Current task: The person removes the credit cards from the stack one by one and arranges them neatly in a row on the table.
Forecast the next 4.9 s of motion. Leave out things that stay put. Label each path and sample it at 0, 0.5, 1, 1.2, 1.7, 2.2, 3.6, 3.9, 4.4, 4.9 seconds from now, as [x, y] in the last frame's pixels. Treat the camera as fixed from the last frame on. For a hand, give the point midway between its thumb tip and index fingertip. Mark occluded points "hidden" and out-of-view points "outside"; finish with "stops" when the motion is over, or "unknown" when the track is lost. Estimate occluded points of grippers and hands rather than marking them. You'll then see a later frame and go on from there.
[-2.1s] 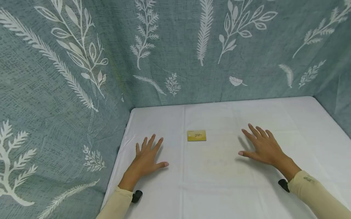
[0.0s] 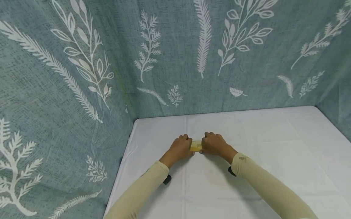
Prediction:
yellow credit card: [196, 146] [197, 146] [197, 146] [197, 146] [197, 145] [198, 147] [195, 156] [194, 158] [192, 160] [191, 163]
left hand: [185, 145] [185, 146] [186, 145] [186, 145] [186, 144] [186, 146] [182, 156] [181, 157] [179, 160] [178, 162]
right hand: [195, 147] [194, 146] [194, 147] [194, 147] [195, 147] [195, 147] [192, 157] [190, 158] [189, 161] [188, 163]

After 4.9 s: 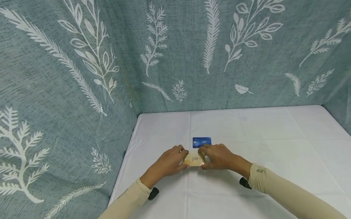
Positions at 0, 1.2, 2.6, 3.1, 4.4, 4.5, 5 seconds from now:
yellow credit card: [194, 159] [189, 163] [183, 164] [181, 165] [179, 166] stops
left hand: [182, 158] [176, 162] [171, 163] [170, 163] [167, 165] stops
right hand: [191, 160] [187, 162] [180, 162] [179, 162] [177, 164] stops

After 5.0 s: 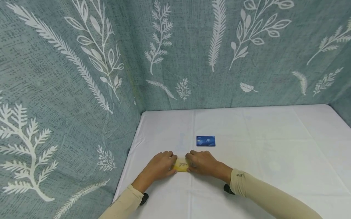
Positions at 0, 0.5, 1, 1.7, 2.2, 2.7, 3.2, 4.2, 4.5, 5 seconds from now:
right hand: [179, 162] [179, 162] [179, 162] [180, 162] [180, 162] [181, 162] [181, 163] [180, 163] [181, 163] [191, 152]

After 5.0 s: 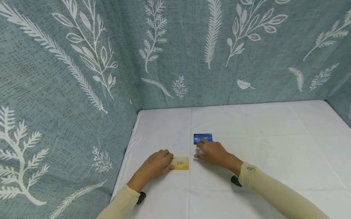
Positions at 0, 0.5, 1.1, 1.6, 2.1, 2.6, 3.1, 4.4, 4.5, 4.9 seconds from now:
left hand: [167, 161] [168, 153] [174, 142] [179, 139] [182, 138] [185, 138] [187, 139] stops
right hand: [188, 151] [198, 145] [203, 140] stops

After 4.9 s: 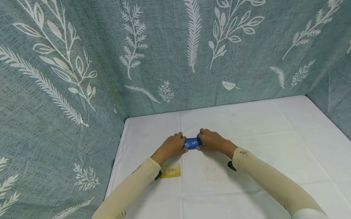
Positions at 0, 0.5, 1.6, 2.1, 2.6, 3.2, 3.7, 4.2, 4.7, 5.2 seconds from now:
dark blue credit card: [192, 143] [192, 143] [191, 145] [191, 146] [192, 148] [194, 151] [194, 152] [195, 153] [194, 156] [194, 157]
left hand: [180, 143] [180, 143] [178, 144] [179, 145] [179, 148] [180, 151] [180, 152] [181, 153] [180, 156] [180, 157]
right hand: [190, 143] [190, 143] [189, 144] [189, 146] [190, 147] [192, 149] [192, 151] [193, 153] [192, 155] [192, 156]

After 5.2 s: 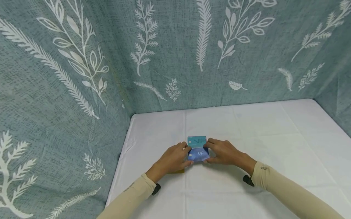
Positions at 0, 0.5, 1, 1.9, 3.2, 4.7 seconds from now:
dark blue credit card: [199, 155] [198, 157] [198, 160] [197, 163] stops
left hand: [184, 154] [185, 156] [184, 159] [184, 162] stops
right hand: [197, 153] [196, 156] [196, 158] [195, 161] stops

